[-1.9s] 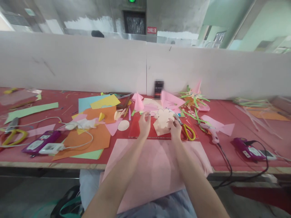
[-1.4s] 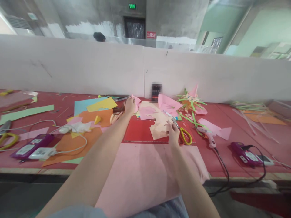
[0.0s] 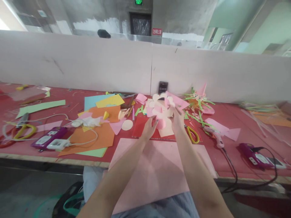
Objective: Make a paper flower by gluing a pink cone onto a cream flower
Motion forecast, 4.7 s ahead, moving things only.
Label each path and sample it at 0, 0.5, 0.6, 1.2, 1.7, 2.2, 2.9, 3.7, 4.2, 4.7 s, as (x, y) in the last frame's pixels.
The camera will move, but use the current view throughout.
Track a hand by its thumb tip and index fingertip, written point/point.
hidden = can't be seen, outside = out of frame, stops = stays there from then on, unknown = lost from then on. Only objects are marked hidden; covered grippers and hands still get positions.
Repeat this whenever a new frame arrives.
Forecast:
pink paper cone: (160, 122) (160, 120) (160, 120) (160, 120) (160, 120) (160, 120) (160, 120) (159, 118) (158, 116) (150, 112)
cream paper flower: (162, 105) (161, 126) (160, 126) (160, 127) (160, 127) (160, 127) (160, 127) (160, 125) (160, 122) (156, 116)
left hand: (157, 121)/(157, 116) (152, 120)/(151, 115) (152, 121)/(151, 115) (150, 120)/(152, 117) (151, 122)/(152, 118) (153, 123)/(156, 121) (152, 123)/(156, 121) (162, 124)/(157, 114) (158, 122)/(155, 114) (150, 115)/(150, 114)
right hand: (173, 106)/(169, 106) (168, 121)/(167, 121) (168, 121)/(170, 118) (168, 124)/(167, 123) (168, 124)/(167, 123) (168, 126)/(166, 123) (169, 127)/(165, 123) (169, 125)/(167, 122) (173, 122)/(171, 119) (174, 121)/(171, 120)

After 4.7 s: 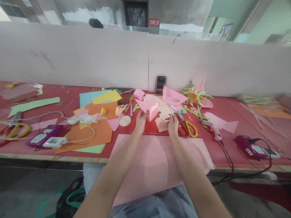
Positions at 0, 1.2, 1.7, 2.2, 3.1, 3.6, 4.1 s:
pink paper cone: (147, 107) (156, 114) (159, 115) (158, 115) (159, 115) (157, 115) hidden
cream paper flower: (153, 111) (156, 121) (158, 121) (158, 121) (159, 122) (158, 122) hidden
left hand: (148, 110)/(148, 110) (146, 115)/(146, 111) (149, 118)/(150, 111) (148, 117)/(151, 113) (159, 123)/(157, 113) (160, 123)/(156, 111) unknown
right hand: (172, 116)/(169, 115) (165, 117)/(166, 116) (165, 120)/(164, 117) (166, 120)/(164, 117) (165, 122)/(163, 117) (166, 121)/(161, 116) (170, 118)/(169, 112)

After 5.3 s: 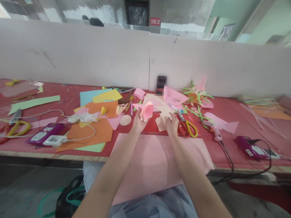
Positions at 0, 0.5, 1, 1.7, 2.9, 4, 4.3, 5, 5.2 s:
pink paper cone: (145, 110) (151, 113) (156, 116) (156, 117) (156, 117) (160, 113) (158, 112) (157, 116) (157, 116)
cream paper flower: (147, 112) (152, 117) (156, 123) (156, 123) (156, 124) (159, 120) (158, 116) (143, 114) (142, 114)
right hand: (169, 118)/(169, 113) (169, 118)/(168, 113) (169, 117)/(168, 114) (169, 119)/(168, 116) (163, 118)/(163, 116) (167, 118)/(166, 115) (167, 115)/(168, 111) (172, 114)/(172, 111) (168, 113)/(167, 112)

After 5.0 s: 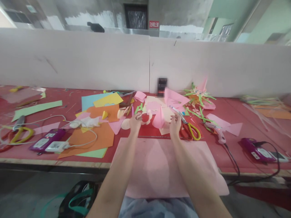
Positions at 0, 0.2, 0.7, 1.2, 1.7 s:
pink paper cone: (159, 119) (159, 119) (161, 116) (166, 113) (163, 117)
left hand: (140, 118)/(141, 114) (140, 120)/(141, 115) (153, 123)/(155, 117) (157, 119)/(158, 122) (158, 121)/(157, 120)
right hand: (174, 117)/(174, 113) (170, 116)/(169, 115) (158, 120)/(162, 115) (165, 116)/(166, 116) (188, 126)/(188, 122)

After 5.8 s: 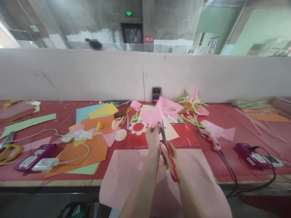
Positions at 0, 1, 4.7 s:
left hand: (160, 123)/(158, 123) (161, 124)/(160, 123) (150, 121)/(153, 120)

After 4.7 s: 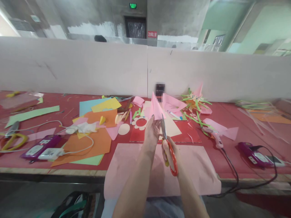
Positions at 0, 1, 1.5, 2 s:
left hand: (154, 116)/(157, 115) (158, 118)/(161, 118) (163, 119)/(162, 119) (157, 118)/(157, 118)

